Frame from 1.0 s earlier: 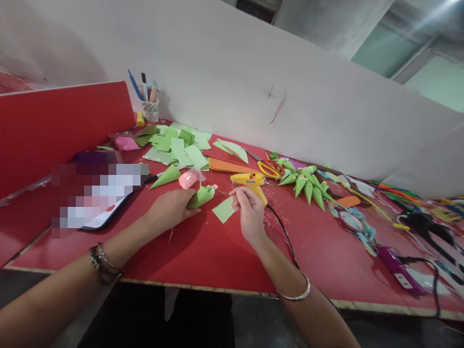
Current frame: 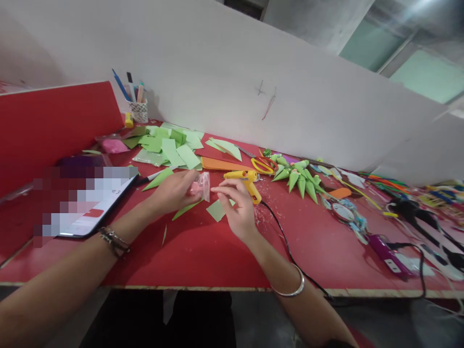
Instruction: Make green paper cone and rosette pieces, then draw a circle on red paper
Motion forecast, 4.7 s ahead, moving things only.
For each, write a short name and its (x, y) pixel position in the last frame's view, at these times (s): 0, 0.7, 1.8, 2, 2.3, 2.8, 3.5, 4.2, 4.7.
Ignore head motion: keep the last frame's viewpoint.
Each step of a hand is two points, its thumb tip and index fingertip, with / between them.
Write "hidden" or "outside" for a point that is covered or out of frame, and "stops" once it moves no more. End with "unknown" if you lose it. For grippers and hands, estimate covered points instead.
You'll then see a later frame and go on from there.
green paper cone rosette with pink bud: (185, 209) (185, 209) (185, 209) (185, 209) (198, 194) (199, 180) (202, 182) stops
small plastic bag of light pink clay: (199, 187) (206, 199) (184, 177) (186, 177) (180, 179) stops
left hand: (199, 190)/(195, 185) (207, 206)/(210, 195) (183, 182)/(180, 162) (184, 181)/(189, 164) (203, 202)/(198, 182) (203, 185)/(205, 170) (208, 190)/(212, 180) (207, 190)/(210, 191) (207, 192)/(209, 192)
right hand: (220, 194)/(210, 190) (209, 203)/(206, 201) (219, 193)/(222, 198) (217, 194)/(216, 197) (217, 194)/(210, 193) (225, 189)/(223, 205) (224, 193)/(214, 188) (222, 190)/(214, 188) (217, 194)/(216, 194)

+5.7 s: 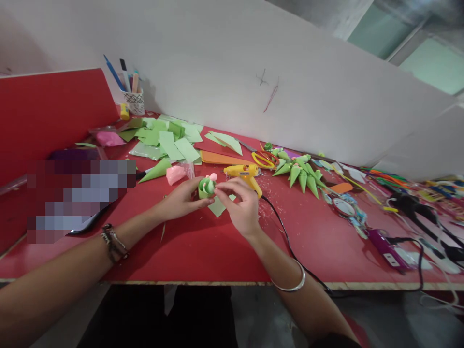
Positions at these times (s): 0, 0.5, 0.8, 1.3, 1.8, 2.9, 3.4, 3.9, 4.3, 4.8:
green paper cone rosette with pink bud: (207, 188) (208, 189) (207, 192) (207, 191) (203, 189) (200, 188) (199, 206) (194, 206) (204, 196) (206, 194)
left hand: (214, 199)/(213, 191) (193, 191)/(196, 180) unknown
right hand: (217, 190)/(213, 189) (218, 190)/(214, 190) (216, 192)/(214, 192) (215, 193)/(212, 193) (215, 192)/(210, 191) (223, 189)/(222, 178) (193, 218)/(192, 195) (193, 217)/(191, 197) (199, 209)/(202, 196) (204, 199)/(205, 197)

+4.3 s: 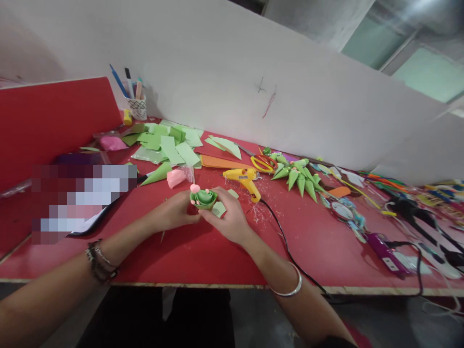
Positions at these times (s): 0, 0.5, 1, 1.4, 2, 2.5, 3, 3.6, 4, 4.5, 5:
green paper cone rosette with pink bud: (204, 198) (206, 196) (208, 205) (209, 214) stops
small plastic bag of light pink clay: (178, 177) (178, 177) (185, 176) (197, 188) (202, 191) (202, 191) (205, 196) (202, 191) (179, 170) (183, 179) (185, 181)
plain green paper cone: (158, 173) (158, 173) (158, 173) (158, 173) (158, 173) (158, 173) (158, 173) (158, 173) (156, 169) stops
left hand: (205, 215)/(210, 211) (174, 191)/(175, 180) (185, 180)/(182, 177) (199, 196)/(193, 190) (203, 196)/(198, 192) (205, 196)/(198, 191) (207, 201)/(201, 196) (202, 196)/(196, 190) (181, 177)/(174, 168) (186, 185)/(185, 168) (192, 185)/(195, 170)
right hand: (198, 211)/(201, 199) (204, 202)/(204, 200) (205, 203)/(210, 192) (215, 195)/(208, 193) (212, 200)/(213, 194) (215, 196)/(206, 193) (207, 200)/(202, 196) (220, 191)/(216, 192) (214, 194)/(213, 197) (210, 198)/(207, 201) (210, 197)/(209, 201)

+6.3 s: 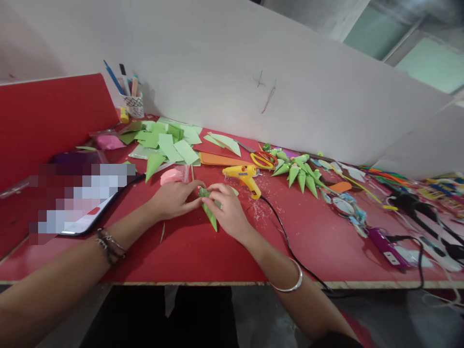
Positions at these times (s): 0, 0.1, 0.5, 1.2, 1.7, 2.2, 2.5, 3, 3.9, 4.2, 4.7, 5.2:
green paper cone rosette with pink bud: (209, 210) (207, 210) (202, 197) (190, 186) (196, 190) (200, 195) (198, 193) (198, 192) (200, 190) (209, 190) (213, 184) (238, 167)
left hand: (205, 199)/(203, 188) (206, 201)/(205, 189) (205, 203)/(207, 177) (203, 186)/(203, 192) (207, 200)/(200, 190) (209, 209)/(202, 192) (208, 203)/(201, 188) (208, 199)/(200, 187) (206, 200)/(204, 177) (202, 208)/(209, 174) (98, 183)/(112, 168) (128, 193)/(126, 159)
right hand: (204, 199)/(206, 207) (204, 198)/(206, 208) (205, 197)/(209, 207) (211, 194)/(205, 193) (213, 192)/(209, 188) (211, 197)/(207, 196) (212, 197)/(203, 193) (215, 193)/(207, 192) (209, 199)/(217, 185) (202, 202)/(205, 185) (209, 195)/(210, 184) (233, 177)/(231, 168)

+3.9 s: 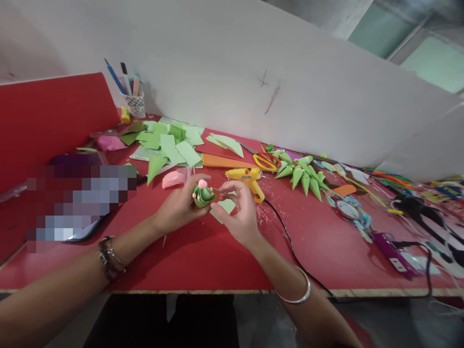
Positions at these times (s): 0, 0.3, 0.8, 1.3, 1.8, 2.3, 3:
green paper cone rosette with pink bud: (203, 194) (212, 195) (217, 189) (242, 172) (294, 164) (286, 167) (286, 161)
left hand: (209, 204)/(207, 180) (205, 212)/(212, 177) (98, 188)/(113, 171) (129, 197)/(127, 162) (168, 214)/(172, 193) (171, 216)/(177, 197) (171, 218)/(180, 202)
right hand: (212, 204)/(221, 190) (205, 207)/(209, 189) (212, 200)/(214, 188) (237, 182)/(236, 171) (288, 166)/(286, 169) (284, 168)/(290, 167) (234, 161)/(232, 156)

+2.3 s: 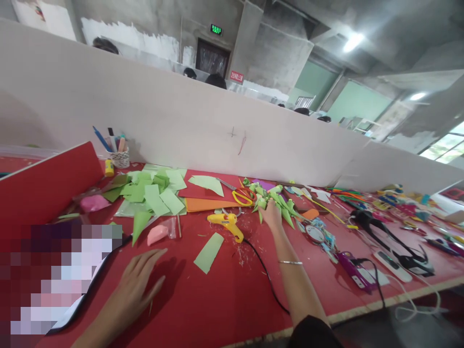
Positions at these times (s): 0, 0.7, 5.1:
green paper cone rosette with pink bud: (262, 203) (257, 213) (257, 213)
large light green paper sheet: (207, 184) (207, 184) (160, 171)
left hand: (160, 275)/(166, 253) (161, 278)/(169, 258) (7, 310)/(13, 277)
right hand: (260, 204)/(266, 202) (217, 202)/(215, 196) (184, 160)/(174, 160)

